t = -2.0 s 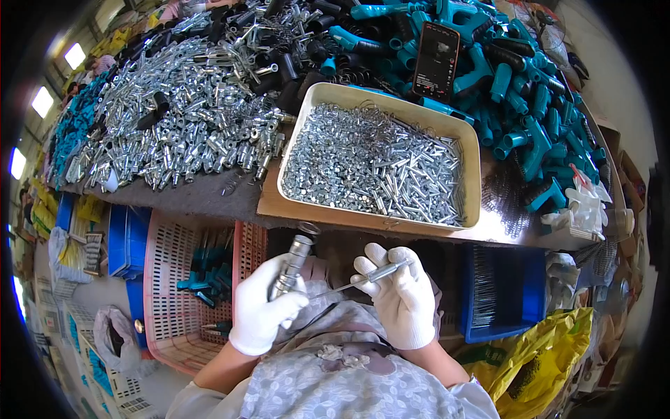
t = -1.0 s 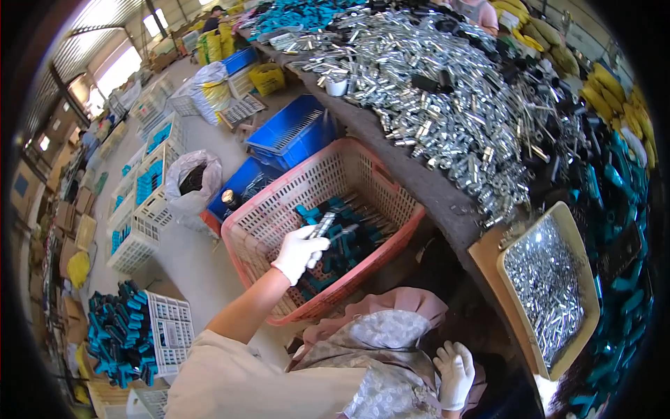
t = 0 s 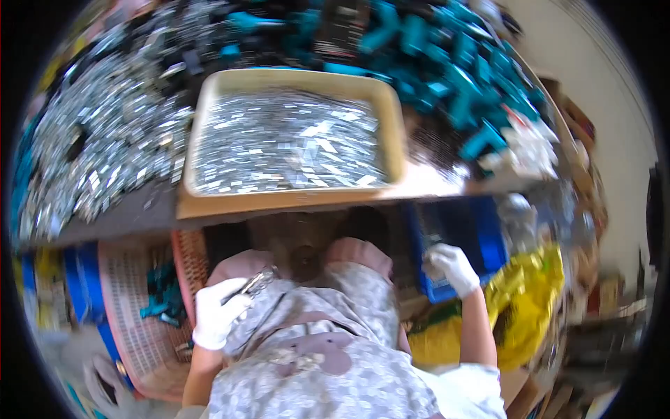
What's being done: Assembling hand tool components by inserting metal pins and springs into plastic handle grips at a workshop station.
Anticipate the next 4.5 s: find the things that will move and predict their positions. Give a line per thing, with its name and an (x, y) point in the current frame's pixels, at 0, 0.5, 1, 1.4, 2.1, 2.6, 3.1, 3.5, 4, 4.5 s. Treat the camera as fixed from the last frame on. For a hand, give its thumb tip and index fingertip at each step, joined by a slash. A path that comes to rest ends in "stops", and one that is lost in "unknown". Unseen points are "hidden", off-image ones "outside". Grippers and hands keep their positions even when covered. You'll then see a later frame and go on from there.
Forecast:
steel barrel with spring: (254, 285) (285, 282) (295, 275) (281, 270) (261, 254) (266, 255) (263, 285) (294, 297) (291, 299) (289, 298)
long steel plunger pin: hidden hidden hidden (456, 248) (303, 274) (304, 279) (368, 245) (337, 275) (336, 279) (329, 276)
left hand: (246, 298)/(249, 285) (279, 297)/(274, 273) (289, 288)/(281, 267) (276, 282)/(272, 264) (260, 279)/(251, 242) (267, 279)/(258, 249) (270, 301)/(260, 271) (290, 314)/(289, 285) (294, 318)/(294, 292) (293, 312)/(289, 287)
right hand: (430, 259)/(425, 262) (446, 277)/(441, 275) (435, 285)/(433, 285) (459, 255)/(459, 252) (305, 288)/(297, 264) (305, 287)/(299, 273) (382, 245)/(380, 240) (332, 286)/(330, 275) (321, 298)/(325, 277) (321, 289)/(324, 267)

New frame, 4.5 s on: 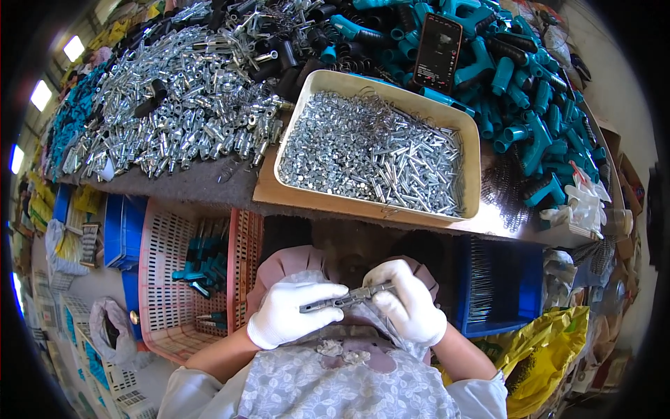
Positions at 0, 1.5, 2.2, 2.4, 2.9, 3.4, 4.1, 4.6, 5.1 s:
steel barrel with spring: (337, 301) (345, 288) (353, 279) (337, 279) (344, 302) hidden hidden hidden hidden
teal plastic tube housing: hidden (523, 130) (446, 157) (473, 187) (412, 294) (369, 314) (381, 284) (352, 291) (336, 292)
small metal pin: hidden hidden hidden hidden hidden hidden (409, 167) (369, 280) (352, 286)
left hand: (338, 315)/(340, 290) (341, 305)/(343, 278) (349, 295)/(351, 267) (335, 297)/(334, 266) (345, 319)/(351, 290) (362, 339)/(376, 296) (370, 309)/(377, 269) (347, 304)/(354, 272) (332, 308)/(335, 278)
right hand: (371, 299)/(377, 278) (512, 145)/(508, 129) (438, 175)/(444, 146) (468, 211)/(457, 186) (420, 308)/(411, 277) (380, 316)/(372, 287) (405, 176)/(412, 172) (377, 278)/(376, 272) (358, 286)/(359, 278)

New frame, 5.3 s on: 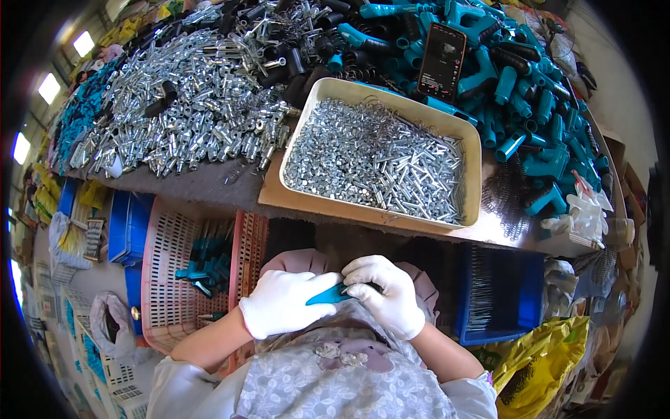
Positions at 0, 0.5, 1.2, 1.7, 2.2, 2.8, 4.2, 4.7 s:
teal plastic tube housing: (333, 294) (335, 299) (334, 296) (325, 275) (328, 268) (305, 266) (311, 275) (316, 278)
left hand: (332, 308)/(334, 281) (339, 312)/(343, 287) (316, 319)/(326, 282) (310, 293)/(323, 257) (311, 298)/(315, 250) (304, 296)/(294, 256) (315, 286)/(316, 232) (314, 288)/(318, 239)
right hand: (351, 291)/(353, 282) (351, 306)/(358, 292) (344, 312)/(356, 284) (342, 287)/(340, 268) unknown

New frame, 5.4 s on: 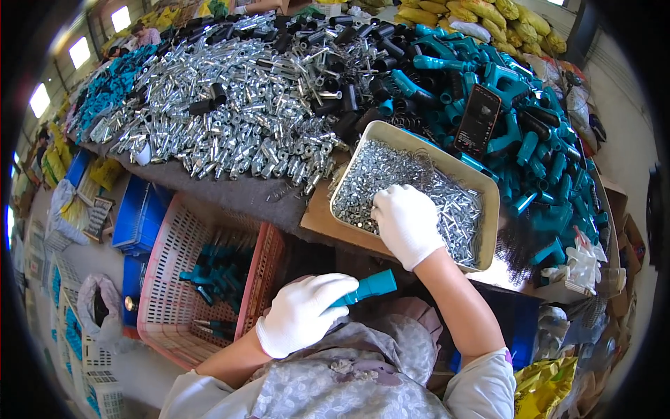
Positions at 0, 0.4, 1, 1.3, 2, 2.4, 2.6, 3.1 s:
steel barrel with spring: hidden hidden (327, 319) (315, 315) (286, 304) (291, 296) (278, 288) (291, 301)
teal plastic tube housing: (364, 289) (354, 266) (353, 261) (365, 275) (289, 239) (295, 232) (276, 224) (298, 236)
left hand: (343, 312)/(350, 281) (341, 297)/(342, 267) (341, 287)/(344, 258) (346, 292)/(357, 273) (265, 260)/(304, 243) (267, 254)/(305, 240) (254, 237)/(290, 229) (274, 244)/(304, 239)
right hand: (375, 213)/(383, 209) (396, 223)/(405, 222) (350, 273)/(362, 267) (352, 295)/(355, 253) (273, 253)/(282, 233) (272, 237)/(284, 226) (320, 155)/(327, 149) (373, 105)/(380, 105)

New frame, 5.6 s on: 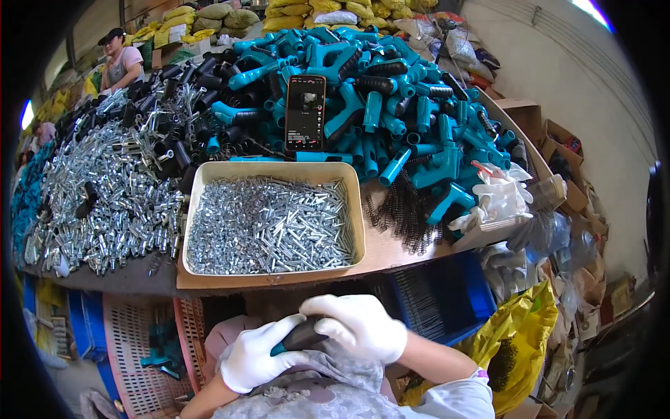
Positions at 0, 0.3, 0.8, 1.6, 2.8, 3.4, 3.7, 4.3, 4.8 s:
teal plastic tube housing: (281, 347) (279, 345) (263, 351) (223, 363) (226, 352) (231, 359) (234, 363) (240, 370) (279, 340)
black grip sleeve: (305, 334) (303, 332) (287, 336) (248, 352) (245, 344) (235, 346) (248, 377) (257, 363) hidden
dark coil spring: hidden (332, 316) (316, 319) (279, 343) hidden hidden hidden hidden hidden
teal pistol grip handle: (451, 200) (456, 194) (491, 190) (322, 344) (302, 330) (273, 332) (294, 377) (298, 351) (336, 346)
left hand: (313, 358)/(301, 316) (309, 357)/(296, 314) (291, 361)/(278, 319) (247, 373)/(239, 333) (251, 365)/(248, 338) (240, 354)/(236, 341) (241, 364)/(242, 353) (245, 363)/(245, 353) (109, 234)/(101, 226)
right hand: (323, 323)/(317, 308) (429, 203)/(457, 183) (489, 208)/(485, 190) (319, 348)/(307, 328) (351, 304)/(308, 287) (305, 345)/(292, 323) (309, 340)/(291, 319) (287, 330)/(285, 327) (284, 359)/(280, 339)

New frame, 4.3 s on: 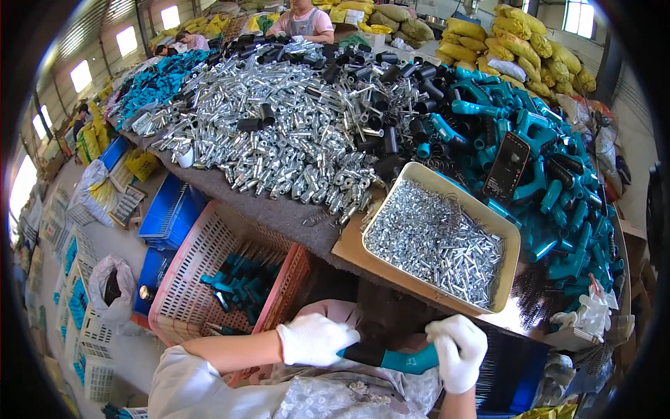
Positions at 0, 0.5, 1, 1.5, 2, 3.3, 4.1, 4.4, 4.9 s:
steel barrel with spring: hidden (370, 315) (367, 313) (347, 310) (328, 306) (358, 306) (363, 310) (352, 312) (383, 320)
teal plastic tube housing: (342, 351) (385, 342) (379, 339) (362, 336) (346, 331) (369, 332) (374, 336) (366, 336) (391, 342)
teal pistol grip handle: (416, 360) (433, 370) (422, 366) (411, 362) (400, 358) (414, 364) (416, 366) (421, 364) (429, 360)
black grip sleeve: (249, 125) (249, 125) (249, 125) (249, 125) (249, 125) (231, 168) hidden hidden hidden
black grip sleeve: (267, 114) (267, 114) (267, 114) (267, 114) (267, 114) (229, 153) (423, 190) stops
left hand: (340, 345)/(347, 337) (274, 162)/(269, 150) (261, 166)/(247, 161) (284, 170)/(272, 168) (325, 189)/(309, 168) (221, 152)/(215, 149) (348, 150)/(340, 136) (269, 196)/(258, 186) (314, 267)/(322, 260)
right hand: (427, 339)/(425, 336) (379, 359)/(385, 341) (369, 349)/(370, 338) (354, 349)/(358, 336) (340, 344)/(347, 331) (359, 342)/(365, 331) (362, 349)/(371, 331) (357, 344)/(362, 329) (373, 346)/(384, 319)

